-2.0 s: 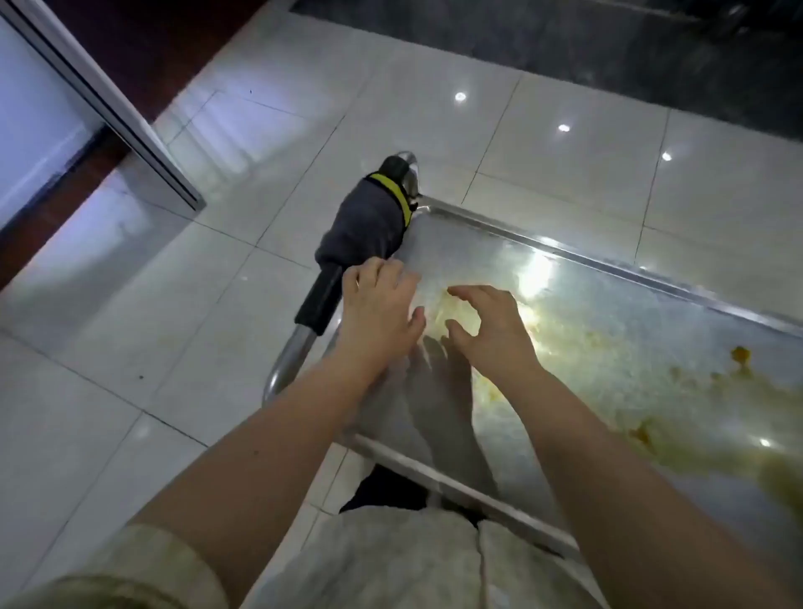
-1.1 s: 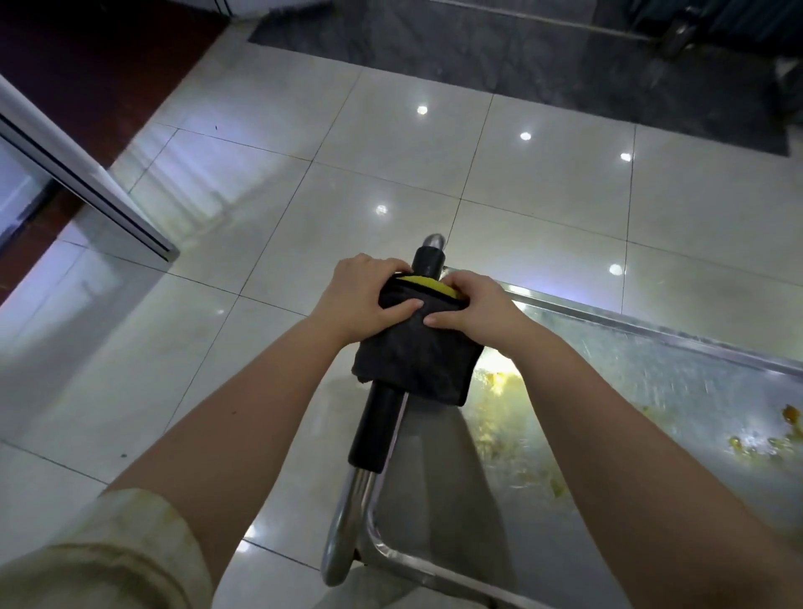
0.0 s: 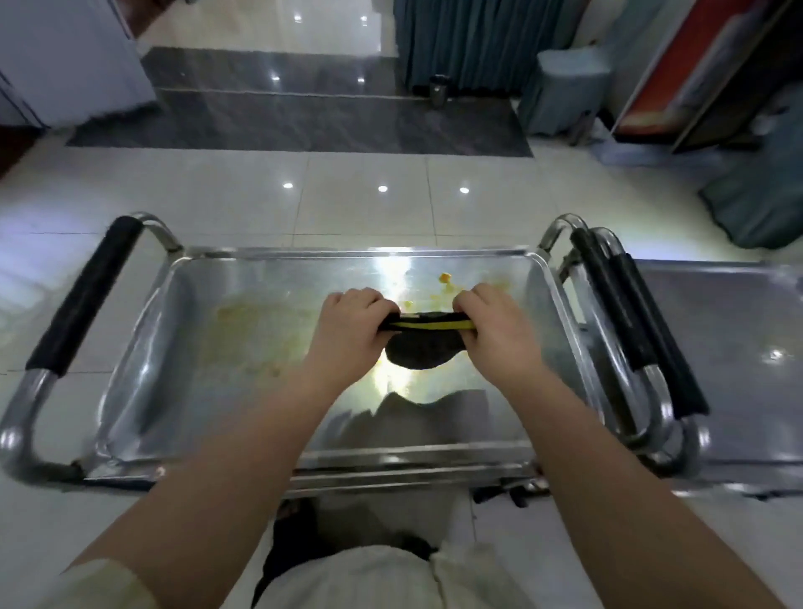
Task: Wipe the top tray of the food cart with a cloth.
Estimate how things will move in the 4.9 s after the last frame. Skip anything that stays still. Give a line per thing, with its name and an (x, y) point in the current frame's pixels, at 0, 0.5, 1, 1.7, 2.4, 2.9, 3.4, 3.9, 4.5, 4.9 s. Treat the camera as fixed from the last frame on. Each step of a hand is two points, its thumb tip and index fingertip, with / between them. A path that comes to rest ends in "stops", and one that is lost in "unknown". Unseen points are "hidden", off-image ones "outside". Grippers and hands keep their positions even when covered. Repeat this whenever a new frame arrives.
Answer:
dark gray and yellow cloth: (427, 339) (556, 418) (527, 389) (492, 384) (465, 371) (465, 315) (447, 270) (499, 272) (510, 279) (513, 293)
left hand: (390, 329)/(390, 318) (511, 391)/(517, 379) (431, 361)/(429, 333) (416, 347)/(420, 323) (395, 312)/(399, 291) (394, 313)/(396, 289) (396, 308)/(395, 288) stops
right hand: (471, 328)/(462, 318) (568, 382)/(565, 365) (494, 391)/(504, 360) (467, 392)/(471, 366) (431, 391)/(439, 354) (431, 333)/(436, 304) (417, 278)/(423, 256) (468, 273)/(483, 256) (478, 279)/(494, 261) (485, 300)/(494, 279)

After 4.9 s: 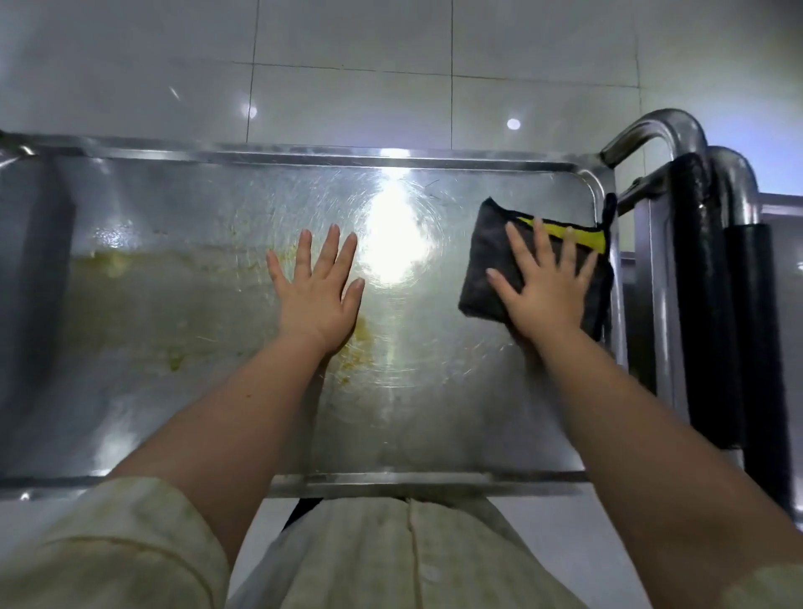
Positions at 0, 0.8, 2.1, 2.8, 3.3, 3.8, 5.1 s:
dark gray and yellow cloth: (537, 270) (551, 328) (530, 420) (492, 415) (529, 424) (332, 416) (317, 249)
left hand: (356, 274)/(346, 233) (349, 274)/(348, 233) (285, 333)/(285, 293) (285, 332)/(287, 292) (217, 338)/(208, 295) (210, 337)/(207, 296) (210, 335)/(206, 294)
right hand: (491, 268)/(514, 226) (501, 315)/(531, 277) (476, 413)/(505, 367) (438, 412)/(467, 363) (479, 422)/(504, 374) (286, 434)/(298, 378) (269, 266)/(283, 221)

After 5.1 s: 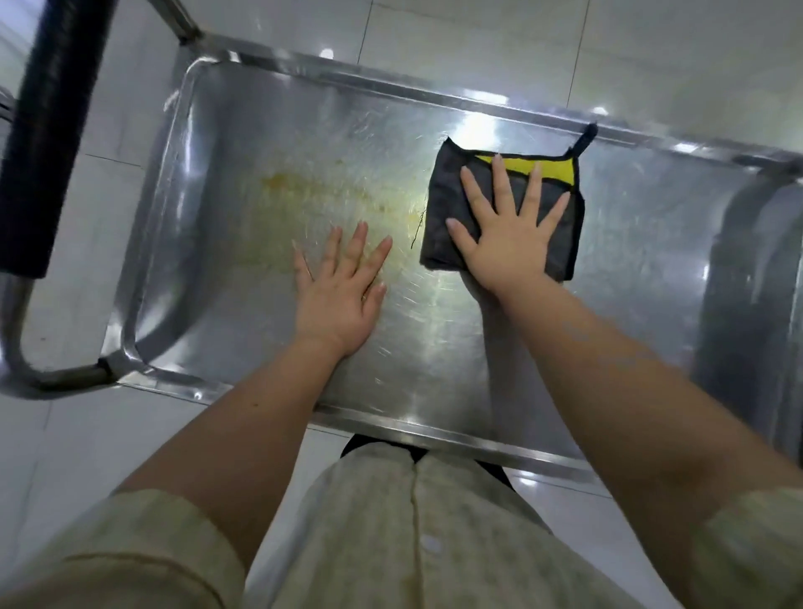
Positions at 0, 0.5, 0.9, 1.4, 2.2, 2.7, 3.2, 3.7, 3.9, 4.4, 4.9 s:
dark gray and yellow cloth: (504, 211) (508, 202) (491, 353) (498, 157) (482, 179) (628, 260) (633, 341) (462, 353) (632, 416) (440, 368) (551, 396)
right hand: (453, 220)/(471, 174) (464, 199)/(476, 156) (442, 375)/(445, 322) (445, 149)/(465, 109) (431, 182)/(452, 136) (582, 244)/(616, 210) (585, 343)/(605, 297) (414, 379)/(425, 323) (579, 417)/(609, 369) (387, 381)/(414, 327) (497, 388)/(538, 344)

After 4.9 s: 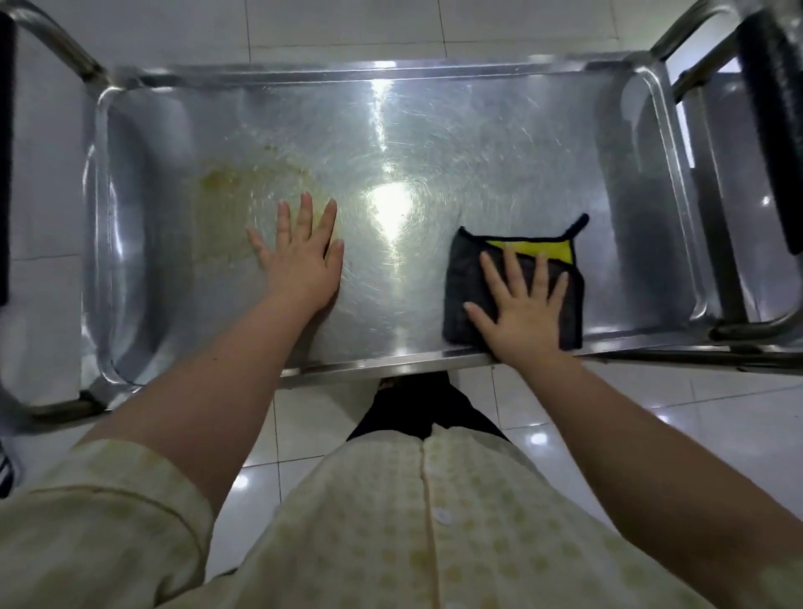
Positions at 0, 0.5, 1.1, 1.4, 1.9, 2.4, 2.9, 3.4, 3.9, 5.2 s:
dark gray and yellow cloth: (514, 290) (376, 304) (296, 290) (321, 288) (202, 282) (181, 302) (286, 282) (187, 257) (296, 168) (198, 99)
left hand: (336, 237)/(328, 202) (409, 289)/(400, 254) (335, 268)/(313, 233) (360, 274)/(343, 233) (267, 275)/(233, 227) (245, 306)/(221, 251) (337, 290)/(323, 235) (244, 255)/(219, 206) (349, 169)/(331, 126) (260, 92)/(230, 61)
right hand: (470, 300)/(490, 254) (448, 269)/(452, 230) (399, 248)/(393, 209) (400, 245)/(393, 208) (376, 264)/(381, 225) (377, 261)/(382, 223) (378, 262)/(383, 223) (364, 209)/(372, 173) (370, 207)/(380, 170) (370, 202)/(381, 167)

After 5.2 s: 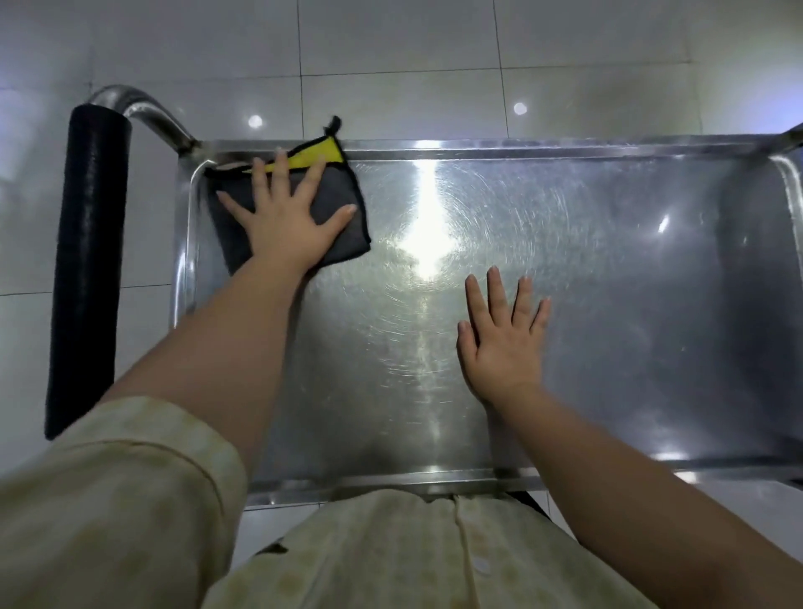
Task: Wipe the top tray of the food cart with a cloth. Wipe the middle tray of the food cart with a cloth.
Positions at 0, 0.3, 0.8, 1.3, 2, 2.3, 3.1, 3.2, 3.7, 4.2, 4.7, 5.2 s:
dark gray and yellow cloth: (289, 208) (414, 215) (271, 300) (372, 312) (424, 277) (457, 436) (523, 226) (534, 237) (571, 399) (571, 386) (678, 376) outside
left hand: (355, 203)/(321, 162) (473, 228)/(450, 178) (331, 305)/(307, 253) (431, 315)/(403, 263) (487, 287)/(463, 232) (518, 450)/(491, 393) (593, 222)/(552, 180) (602, 241)/(566, 196) (589, 419)/(566, 388) (513, 435)/(534, 397) (661, 359)/(634, 326) outside
right hand: (467, 320)/(479, 278) (467, 320)/(478, 279) (468, 321)/(479, 280) (471, 335)/(480, 293) (521, 345)/(532, 300) (533, 337)/(534, 296) (596, 348)/(607, 301) (603, 347)/(622, 299) (610, 369)/(610, 343) (597, 455)/(587, 421) (746, 335)/(757, 322) outside

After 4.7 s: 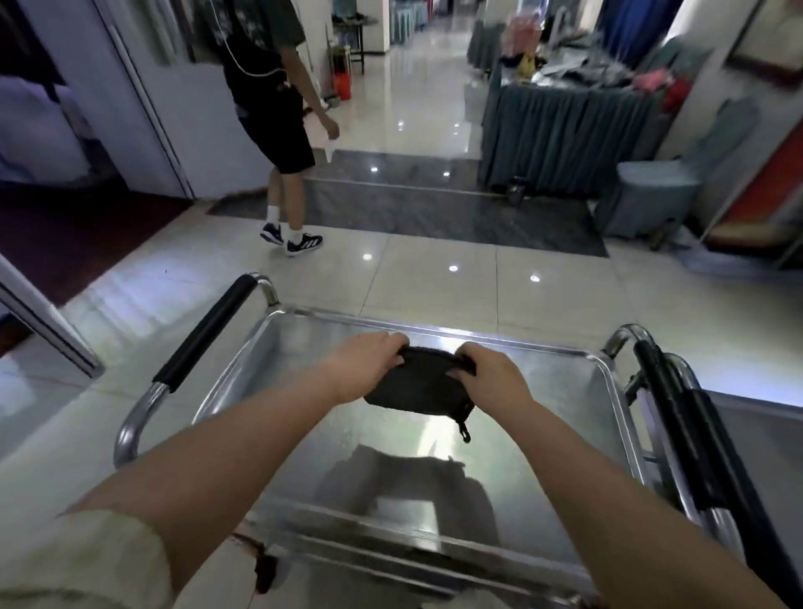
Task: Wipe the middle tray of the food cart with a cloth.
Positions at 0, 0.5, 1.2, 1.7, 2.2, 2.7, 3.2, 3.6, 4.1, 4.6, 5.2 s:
dark gray and yellow cloth: (422, 383) (342, 428) outside (471, 560) (476, 561) (548, 575) (459, 547) (546, 544) (526, 509) (477, 486) (462, 471)
left hand: (401, 359)/(400, 352) (308, 403)/(314, 376) outside (435, 543)/(439, 528) (426, 521)/(431, 505) (430, 515)/(431, 486) (421, 491)/(427, 470) (420, 492)/(426, 471) (421, 490)/(426, 468) (419, 487)/(417, 461) (416, 480)/(418, 459)
right hand: (451, 370)/(456, 366) (384, 410)/(387, 402) outside (498, 564)/(503, 552) (459, 551)/(465, 529) (510, 556)/(536, 529) (438, 545)/(442, 515) (524, 528)/(540, 511) (506, 500)/(520, 481) (458, 482)/(467, 460) (443, 468)/(450, 447)

